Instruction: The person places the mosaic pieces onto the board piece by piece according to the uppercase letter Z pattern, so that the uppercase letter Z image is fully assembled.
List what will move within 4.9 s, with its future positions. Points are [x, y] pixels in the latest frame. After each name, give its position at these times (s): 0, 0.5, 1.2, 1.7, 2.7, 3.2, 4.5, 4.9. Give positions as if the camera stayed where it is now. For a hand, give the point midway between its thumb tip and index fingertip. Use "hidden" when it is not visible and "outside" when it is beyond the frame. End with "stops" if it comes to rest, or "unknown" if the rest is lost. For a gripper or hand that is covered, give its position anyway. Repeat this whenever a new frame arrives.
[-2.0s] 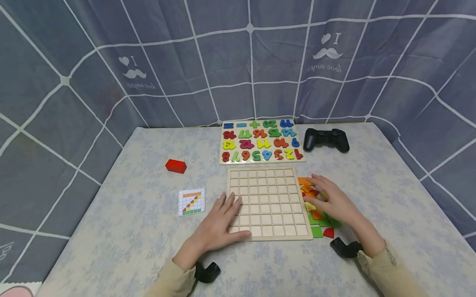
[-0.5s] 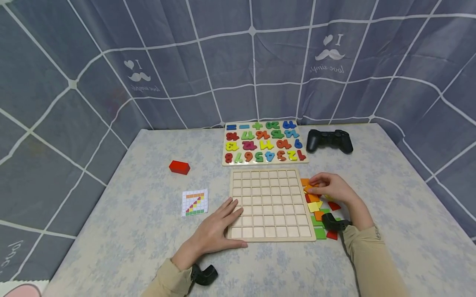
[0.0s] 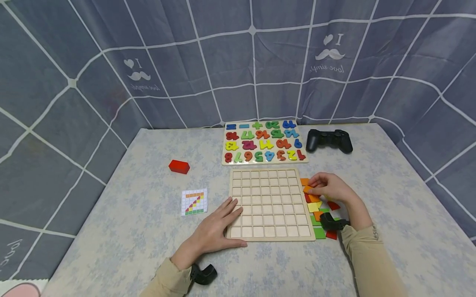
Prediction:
orange square tile: [308, 190] [304, 192] [246, 182] stops
orange square tile: [304, 181] [304, 181] [304, 181] [304, 181] [304, 181] [305, 181] [300, 174] [257, 180]
right hand: [305, 188] [302, 192] [243, 178] [254, 171] [303, 172] [301, 177] [295, 174] [256, 177]

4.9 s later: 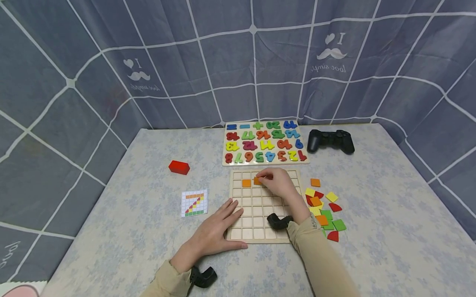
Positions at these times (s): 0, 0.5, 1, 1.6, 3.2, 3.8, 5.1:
orange square tile: [315, 182] [315, 182] [315, 182] [315, 182] [317, 181] [269, 178] [265, 183]
right hand: [256, 178] [264, 173] [296, 164] [310, 171] [312, 182] [269, 175] [303, 186]

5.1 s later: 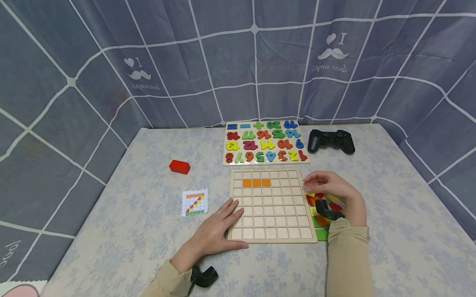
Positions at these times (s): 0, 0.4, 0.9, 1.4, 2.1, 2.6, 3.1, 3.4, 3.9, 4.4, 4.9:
orange square tile: [315, 200] [315, 200] [315, 200] [315, 200] [316, 200] [313, 197] [311, 193] [306, 181] [276, 182] stops
right hand: [303, 186] [308, 192] [310, 195] [309, 196] [314, 196] [310, 195] [307, 194] [301, 184] [273, 180] [284, 167] [307, 181]

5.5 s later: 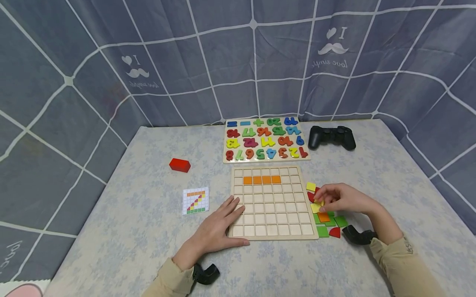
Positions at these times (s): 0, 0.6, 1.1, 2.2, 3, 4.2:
orange square tile: [324, 217] [324, 217] [323, 217] [315, 203] [285, 179] [285, 179]
right hand: [316, 206] [322, 210] [321, 213] [314, 203] [288, 177] [310, 184]

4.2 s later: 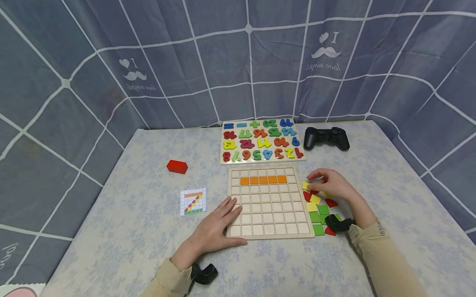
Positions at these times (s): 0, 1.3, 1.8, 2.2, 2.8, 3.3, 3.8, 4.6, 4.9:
yellow square tile: [306, 186] [293, 182] [283, 186] stops
right hand: [306, 184] [294, 182] [283, 185] [280, 187] [286, 184] [307, 185] [311, 189] stops

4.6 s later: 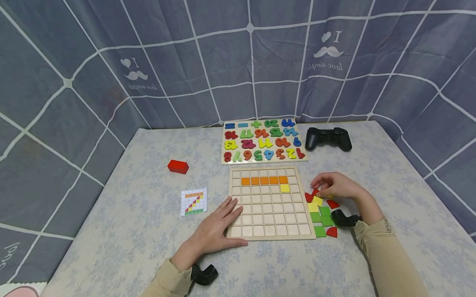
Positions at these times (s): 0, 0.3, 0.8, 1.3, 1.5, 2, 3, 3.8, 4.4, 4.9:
red quarter-circle tile: [315, 192] [316, 192] [307, 183] [277, 186] stops
right hand: [312, 191] [313, 192] [300, 184] [275, 186] [273, 186] [278, 184] [320, 184] [328, 189] [328, 193] [326, 194]

